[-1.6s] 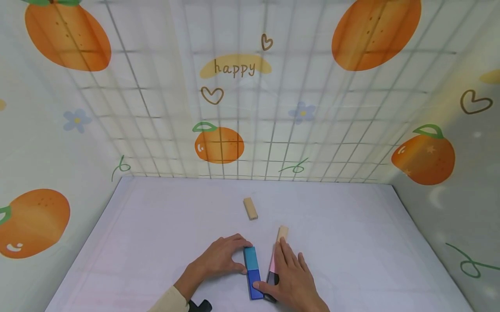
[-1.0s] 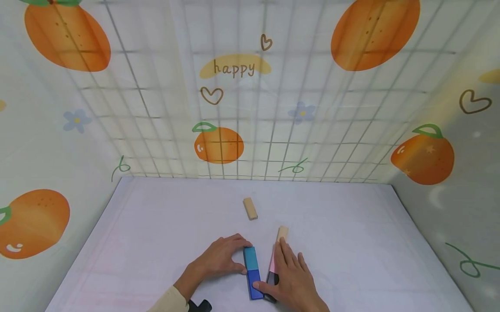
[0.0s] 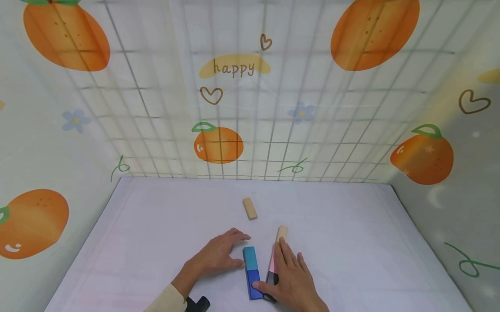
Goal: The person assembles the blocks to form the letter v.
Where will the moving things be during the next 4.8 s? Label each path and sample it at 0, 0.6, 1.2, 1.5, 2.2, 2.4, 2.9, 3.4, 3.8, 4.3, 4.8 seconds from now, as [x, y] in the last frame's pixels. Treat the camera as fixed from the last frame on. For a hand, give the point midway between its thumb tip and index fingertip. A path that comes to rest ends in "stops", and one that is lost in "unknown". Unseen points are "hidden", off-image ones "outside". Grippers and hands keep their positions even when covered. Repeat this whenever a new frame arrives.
left hand: [265, 247] [266, 233] [265, 225] [264, 221] [261, 215] [259, 214] [261, 210] unknown

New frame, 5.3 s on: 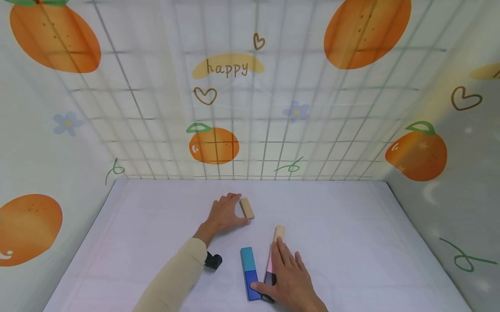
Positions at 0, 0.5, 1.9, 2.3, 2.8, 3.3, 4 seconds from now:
plain wooden block: [247, 208] [247, 209] [244, 210] [246, 212] [246, 217] [245, 222] [245, 229]
left hand: [261, 205] [262, 206] [260, 208] [262, 209] [263, 214] [262, 219] [262, 225]

